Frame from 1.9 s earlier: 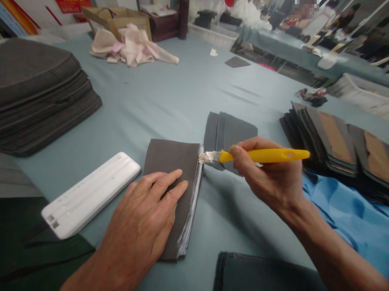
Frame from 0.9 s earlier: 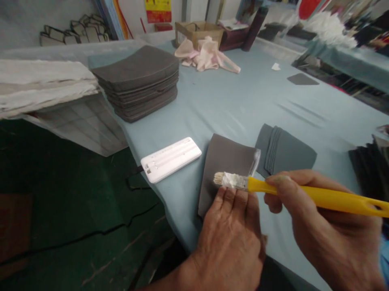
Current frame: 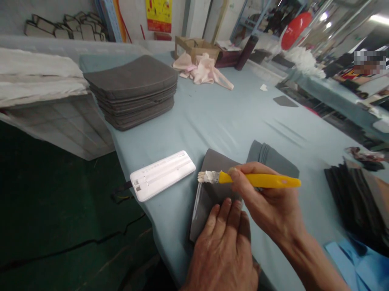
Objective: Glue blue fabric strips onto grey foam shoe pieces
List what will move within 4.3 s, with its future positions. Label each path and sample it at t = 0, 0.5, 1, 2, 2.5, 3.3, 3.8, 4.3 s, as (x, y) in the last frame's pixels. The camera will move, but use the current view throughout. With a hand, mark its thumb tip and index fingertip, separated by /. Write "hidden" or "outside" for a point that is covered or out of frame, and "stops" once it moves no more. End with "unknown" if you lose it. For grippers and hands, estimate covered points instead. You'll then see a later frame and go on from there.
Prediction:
yellow-handled glue brush: (249, 179) (246, 147) (245, 153) (259, 215) (315, 242) outside (265, 250) (274, 281)
left hand: (259, 253)/(245, 212) (264, 258)/(247, 214) (263, 253)/(246, 214) (259, 253)/(259, 218) (263, 259)/(249, 217) (214, 181)/(229, 186) (213, 180)/(230, 184) (213, 179)/(230, 182)
right hand: (229, 169)/(229, 180) (232, 139)/(232, 150) (232, 142)/(232, 159) (223, 198)/(228, 220) (288, 210)/(288, 237) (285, 254)/(279, 277) (235, 221)/(238, 249) (230, 242)/(239, 280)

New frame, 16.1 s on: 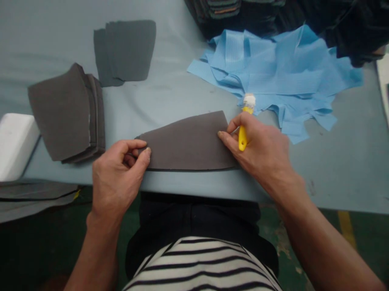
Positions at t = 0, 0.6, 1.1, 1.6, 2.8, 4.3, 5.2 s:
yellow-handled glue brush: (246, 123) (234, 119) (228, 122) (228, 126) (200, 126) (196, 115) (213, 116)
tapered grey foam shoe piece: (187, 144) (187, 146) (179, 147) stops
left hand: (148, 152)/(147, 145) (144, 153)/(147, 148) (47, 156)/(64, 140) (181, 149)/(177, 126) (186, 146)/(182, 128) (186, 148)/(182, 126) (194, 151)/(189, 126)
right hand: (222, 134)/(231, 133) (222, 136)/(211, 138) (216, 142)/(211, 141) (219, 136)/(211, 141) (191, 140)/(180, 138) (176, 135)/(177, 119) (206, 137)/(193, 122)

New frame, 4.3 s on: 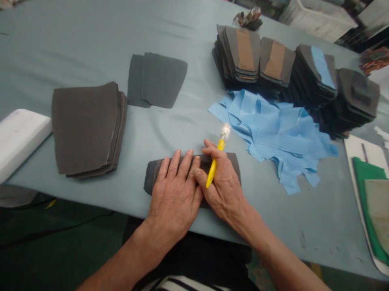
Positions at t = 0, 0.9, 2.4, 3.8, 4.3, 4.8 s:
yellow-handled glue brush: (218, 156) (228, 157) (229, 159) (253, 162) (206, 178) (199, 176)
left hand: (200, 182)/(198, 158) (207, 185)/(204, 159) (198, 180)/(189, 156) (225, 184)/(218, 158) (222, 183)/(220, 159) (221, 186)/(221, 159)
right hand: (195, 169)/(199, 154) (219, 173)/(210, 158) (217, 175)/(209, 163) (228, 170)/(231, 158) (193, 164)/(189, 184) (182, 165)/(183, 178)

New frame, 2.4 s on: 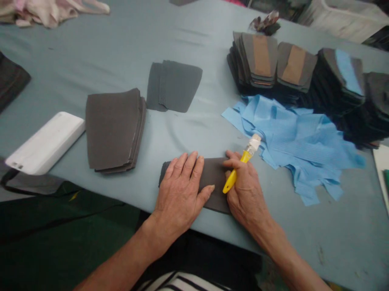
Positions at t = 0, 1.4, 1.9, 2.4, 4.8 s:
yellow-handled glue brush: (242, 163) (269, 168) (223, 180) (214, 177) (243, 165)
left hand: (211, 182)/(202, 158) (237, 188)/(230, 162) (235, 187)/(233, 162) (233, 190)/(234, 163) (227, 184)/(231, 166)
right hand: (229, 178)/(222, 166) (242, 174)/(246, 162) (211, 166)/(206, 184) (198, 166)/(197, 179) (243, 149)/(225, 161)

